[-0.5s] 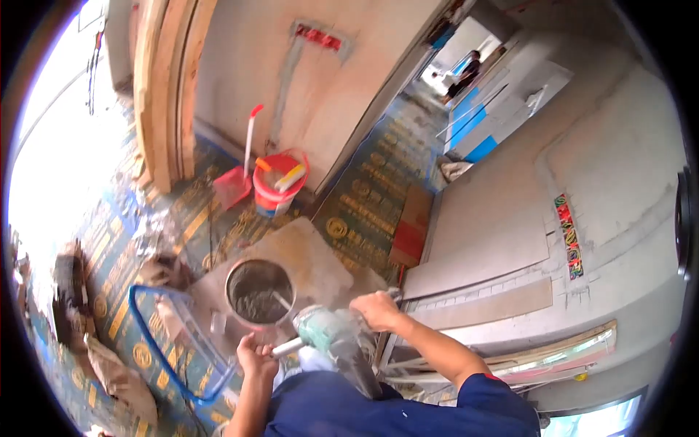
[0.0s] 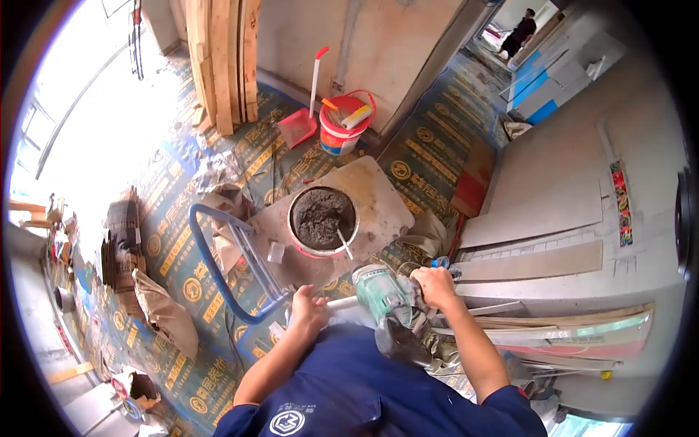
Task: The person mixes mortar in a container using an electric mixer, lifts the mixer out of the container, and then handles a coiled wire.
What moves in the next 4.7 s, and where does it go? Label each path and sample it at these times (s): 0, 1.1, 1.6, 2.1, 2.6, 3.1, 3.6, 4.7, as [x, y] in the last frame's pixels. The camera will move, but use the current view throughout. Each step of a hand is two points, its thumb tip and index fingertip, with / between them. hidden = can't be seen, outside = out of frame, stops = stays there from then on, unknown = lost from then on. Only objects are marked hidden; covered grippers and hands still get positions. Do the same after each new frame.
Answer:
green electric mortar mixer: [382, 297] [370, 318] [351, 263] [386, 262] [406, 290] [399, 324] [385, 345] [411, 388]
left hand: [310, 285]/[311, 287] [288, 290]/[287, 295] [295, 173]/[285, 185] [407, 169]/[399, 169] [429, 216]/[419, 223] [408, 256]/[400, 261] [342, 298]/[343, 295] [437, 385]/[431, 388]
right hand: [421, 284]/[416, 282] [411, 312]/[409, 310] [366, 297]/[367, 283] [378, 304]/[373, 297] [395, 337]/[398, 325] [401, 363]/[403, 350] [405, 350]/[406, 340] [394, 397]/[395, 381]

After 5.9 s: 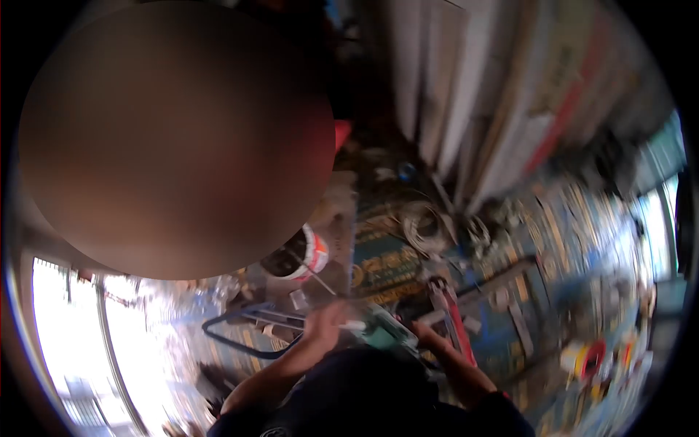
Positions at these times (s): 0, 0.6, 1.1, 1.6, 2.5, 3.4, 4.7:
green electric mortar mixer: [380, 329] [298, 378] [262, 381] [245, 377] [252, 417] [343, 411] [436, 201]
left hand: [345, 306]/[340, 318] [252, 348]/[243, 356] [217, 345]/[212, 353] [196, 339]/[192, 346] [229, 403]/[224, 404] [341, 379]/[326, 391] [417, 158]/[415, 161]
right hand: [404, 343]/[396, 327] [330, 383]/[327, 370] [295, 393]/[295, 381] [285, 388]/[285, 377] [268, 431]/[277, 420] [338, 421]/[340, 402] [455, 222]/[457, 217]

